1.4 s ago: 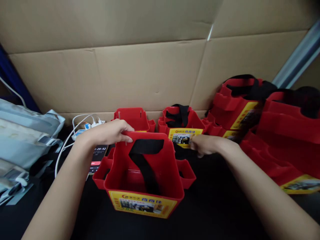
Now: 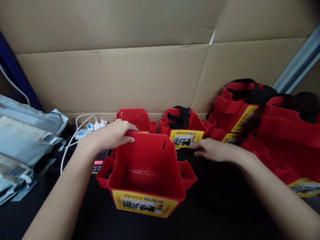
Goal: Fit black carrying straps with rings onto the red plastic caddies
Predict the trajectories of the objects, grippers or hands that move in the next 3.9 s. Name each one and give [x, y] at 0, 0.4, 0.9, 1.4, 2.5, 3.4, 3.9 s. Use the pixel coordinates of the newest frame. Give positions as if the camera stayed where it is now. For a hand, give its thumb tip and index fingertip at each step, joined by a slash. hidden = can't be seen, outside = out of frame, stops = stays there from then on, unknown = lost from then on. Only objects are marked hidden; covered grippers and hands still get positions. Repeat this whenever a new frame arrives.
red plastic caddy with yellow label: [146, 175] [155, 183] [134, 109] stops
black carrying strap with ring: [195, 160] [203, 176] [188, 182] [188, 183] [40, 149] [43, 167] [43, 167]
red plastic caddy with yellow label: [183, 130] [183, 130] [183, 130] [183, 130] [187, 141] [167, 183] [169, 180]
black carrying strap with ring: [180, 118] [180, 118] [180, 118] [180, 118] [180, 118] [165, 145] [158, 150]
left hand: [135, 139]/[136, 135] [133, 217]/[139, 197] [125, 114]/[118, 110] [128, 111]/[126, 102] [52, 128]/[49, 125] [160, 179]/[166, 181] [158, 121]/[153, 116]
right hand: [187, 149]/[184, 146] [191, 199]/[181, 176] [197, 192]/[179, 179] [202, 192]/[182, 179] [196, 144]/[195, 143] unknown

